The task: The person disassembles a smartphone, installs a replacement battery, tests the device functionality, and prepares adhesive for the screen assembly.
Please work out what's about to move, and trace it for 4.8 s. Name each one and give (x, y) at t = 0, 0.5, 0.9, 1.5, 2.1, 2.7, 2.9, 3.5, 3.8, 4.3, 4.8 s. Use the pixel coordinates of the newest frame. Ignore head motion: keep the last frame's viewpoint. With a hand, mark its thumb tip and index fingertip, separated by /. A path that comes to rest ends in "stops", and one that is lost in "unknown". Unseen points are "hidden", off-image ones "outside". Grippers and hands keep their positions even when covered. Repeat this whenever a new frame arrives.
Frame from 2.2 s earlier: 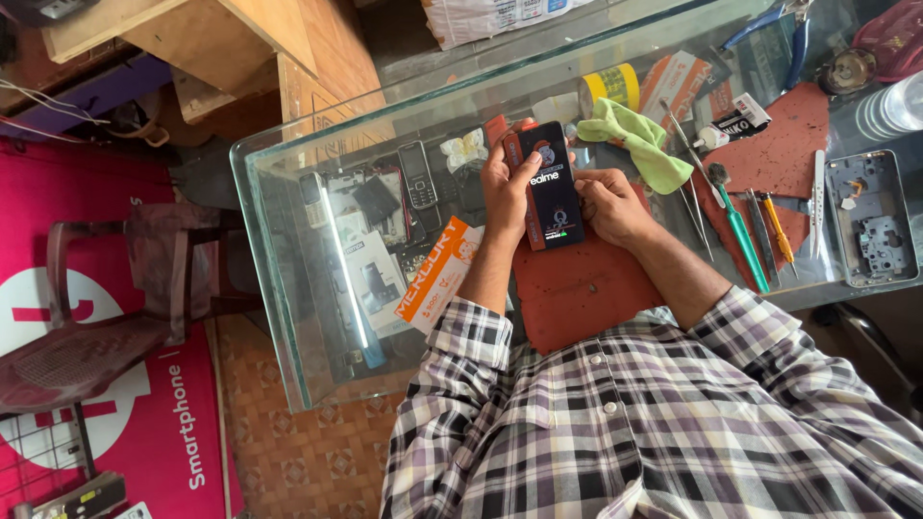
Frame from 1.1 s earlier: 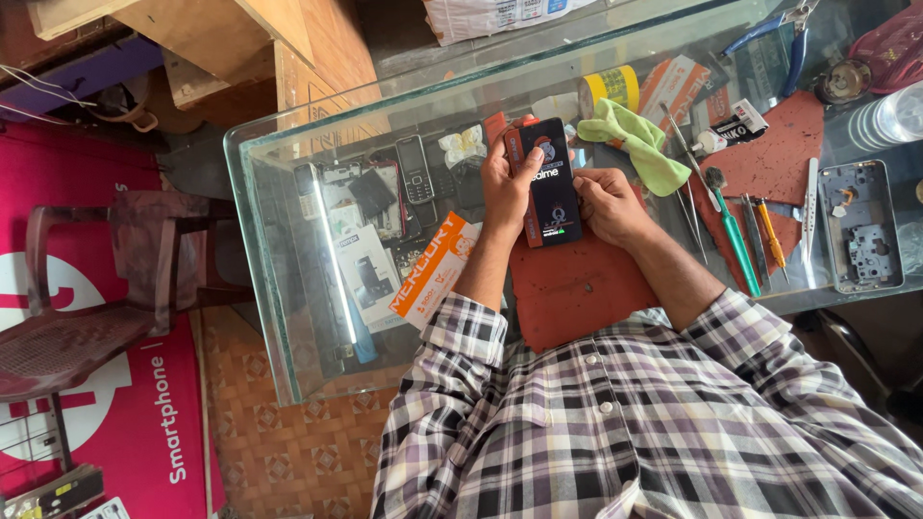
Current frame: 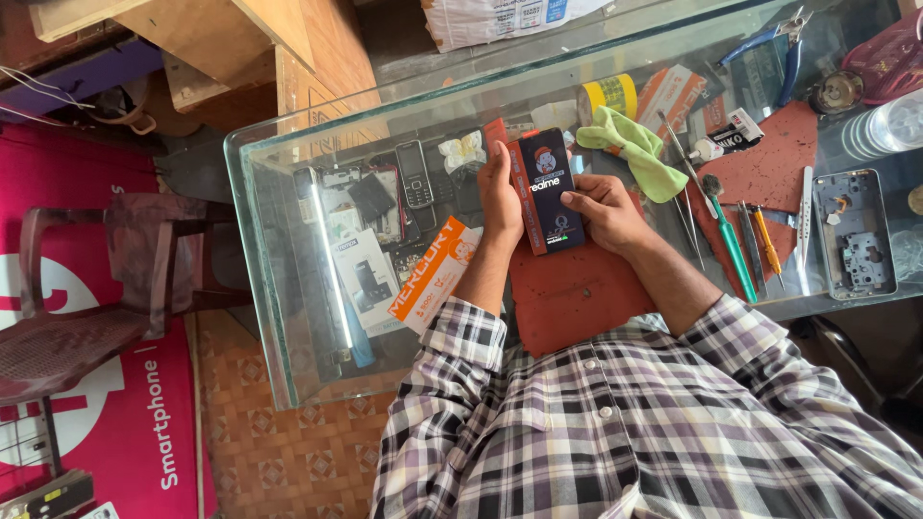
smartphone with its back cover off: (549, 190) (575, 189) (559, 182) (554, 184) (559, 189) (556, 188) (556, 188) (555, 188) (555, 188) (557, 186) (566, 171)
left hand: (499, 143)/(534, 145) (545, 170)/(557, 129) (520, 149)/(563, 124) (513, 145)/(568, 138) (519, 151)/(551, 145) (517, 152)/(558, 148) (516, 151)/(549, 147) (515, 150)/(561, 146) (514, 150)/(558, 146) (517, 149)/(561, 144) (567, 167)/(549, 131)
right hand: (565, 194)/(550, 188) (596, 187)/(573, 190) (578, 186)/(563, 180) (576, 194)/(559, 182) (596, 170)/(573, 174) (592, 175)/(571, 177) (596, 173)/(573, 176) (592, 178)/(571, 178) (592, 176)/(569, 182) (605, 171)/(572, 181) (606, 201)/(571, 151)

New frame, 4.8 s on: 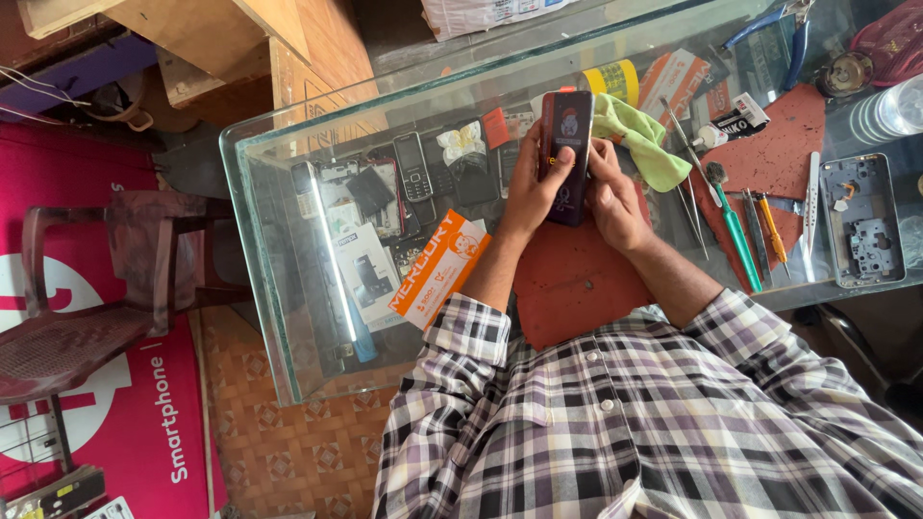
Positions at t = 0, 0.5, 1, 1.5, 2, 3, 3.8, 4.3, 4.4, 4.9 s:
smartphone with its back cover off: (567, 159) (548, 170) (560, 183) (567, 214) (572, 256) stops
light green cloth: (640, 138) (640, 138) (640, 138) (634, 124) (615, 197) (584, 213) (602, 193) (587, 202) (588, 202) (602, 215)
left hand: (568, 155)/(550, 118) (517, 179)/(597, 141) (523, 194)/(607, 160) (554, 198)/(584, 192) (572, 228)/(572, 238) (569, 225)/(570, 238) stops
right hand: (608, 190)/(572, 138) (644, 145)/(624, 150) (618, 159)/(607, 163) (653, 141)/(666, 125) (604, 204)/(610, 196) (599, 230)/(579, 215) (604, 207)/(590, 193) (596, 231)/(581, 209) (600, 229)/(582, 210) (604, 237)/(593, 225)

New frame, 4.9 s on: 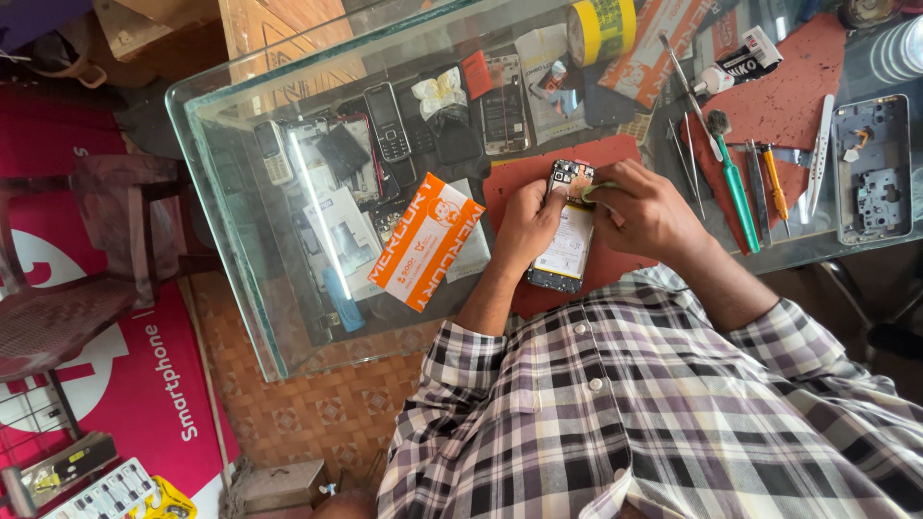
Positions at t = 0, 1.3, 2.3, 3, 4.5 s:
light green cloth: (601, 187) (571, 180) (577, 178) (588, 159) (586, 172)
right hand: (601, 204)/(590, 192) (575, 207)/(563, 183) (580, 205)/(565, 173) (596, 185)/(579, 163) (590, 193)/(577, 177)

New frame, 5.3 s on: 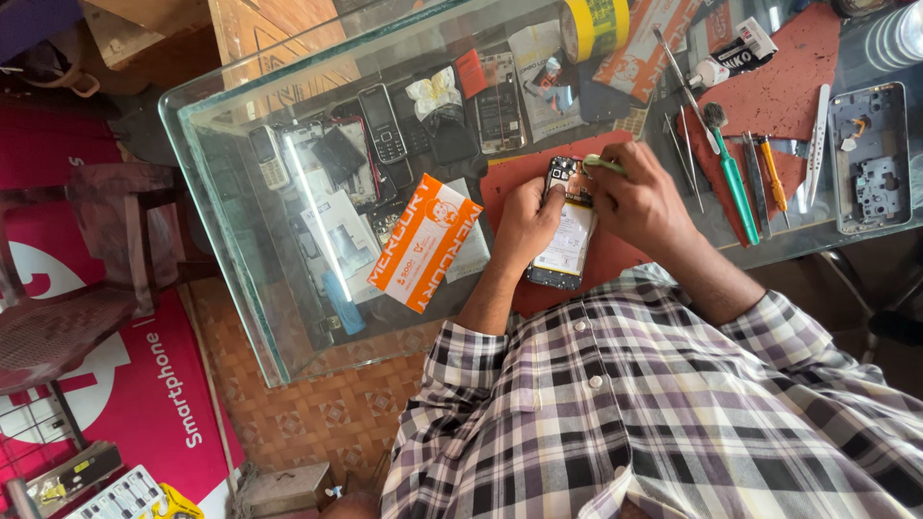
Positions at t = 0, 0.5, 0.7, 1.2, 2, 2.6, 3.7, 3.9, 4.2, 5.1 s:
smartphone with its back cover off: (564, 223) (562, 209) (554, 162) (575, 145) (554, 144) (563, 139) (585, 117) (580, 115) stops
light green cloth: (600, 163) (632, 77) (648, 87) stops
left hand: (561, 184)/(562, 200) (536, 172)/(557, 173) (477, 154)/(532, 118) (549, 106)/(554, 95) (500, 101)/(565, 92) (494, 107)/(565, 94) (562, 150)/(546, 85) (564, 148)/(543, 81) (561, 154)/(541, 81) (559, 140)/(545, 83)
right hand: (602, 193)/(589, 177) (624, 160)/(638, 112) (570, 231)/(583, 146) (598, 168)/(581, 133) (570, 207)/(558, 132) (587, 188)/(571, 117) (599, 133)/(595, 112) (601, 136)/(592, 112) (603, 142)/(591, 108) (597, 147)/(589, 111)

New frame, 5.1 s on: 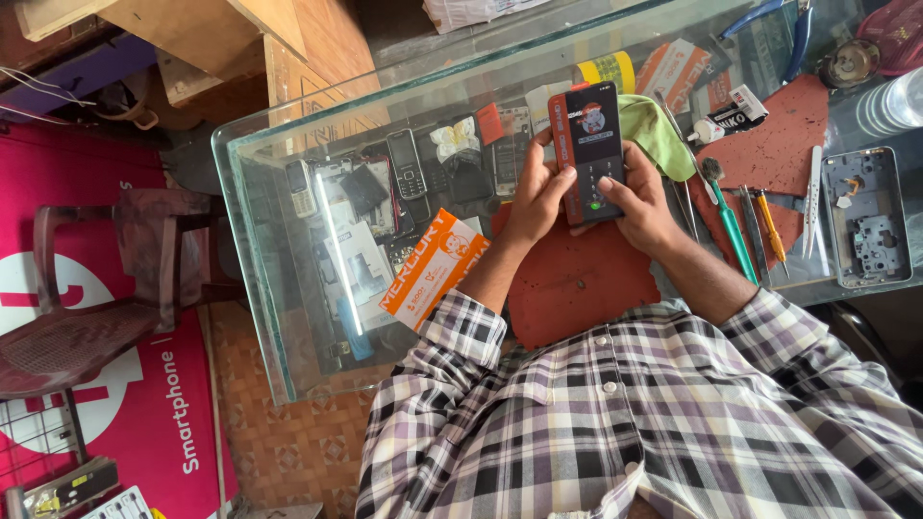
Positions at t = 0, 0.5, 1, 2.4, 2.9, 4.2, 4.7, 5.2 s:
left hand: (571, 171)/(560, 121) (581, 178)/(563, 118) (577, 189)/(561, 117) stops
right hand: (606, 178)/(599, 147) (603, 172)/(602, 148) (611, 176)/(606, 139) (619, 174)/(605, 148) (607, 188)/(602, 144) (616, 181)/(603, 148) (602, 194)/(600, 142) (619, 211)/(599, 140)

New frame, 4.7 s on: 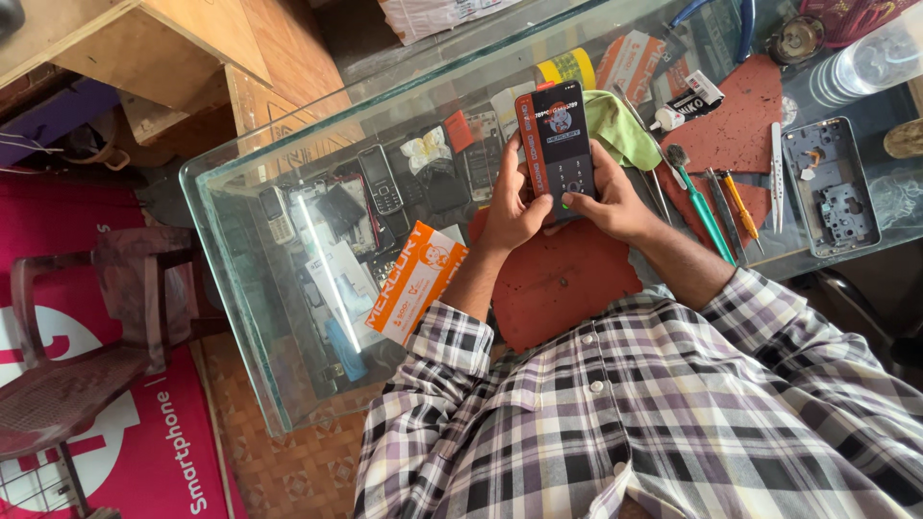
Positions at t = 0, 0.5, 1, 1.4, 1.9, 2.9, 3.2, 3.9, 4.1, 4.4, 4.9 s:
smartphone with its back cover off: (557, 151) (556, 152) (554, 152) (523, 175) (554, 191) (552, 192) (560, 202) (558, 195) (561, 191) (535, 184) (521, 176)
light green cloth: (622, 128) (622, 128) (622, 128) (622, 128) (622, 128) (622, 128) (622, 128) (622, 128) (622, 128) (607, 118) (594, 128)
left hand: (546, 196)/(522, 124) (544, 195)/(526, 125) (546, 183)/(525, 123) (485, 171)/(537, 129) (520, 172)/(576, 169) (525, 170)/(566, 167) (558, 184)/(579, 178) (549, 170)/(564, 161) (547, 168)/(561, 157) (513, 155)/(544, 134) (477, 148)/(534, 128)
right hand: (570, 193)/(562, 143) (588, 208)/(560, 140) (586, 207)/(559, 144) (552, 226)/(539, 171) (578, 175)/(587, 138) (576, 179)/(580, 149) (580, 182)/(578, 155) (593, 169)/(586, 143) (591, 171)/(589, 143) (629, 149)/(640, 126) (639, 149)/(651, 142)

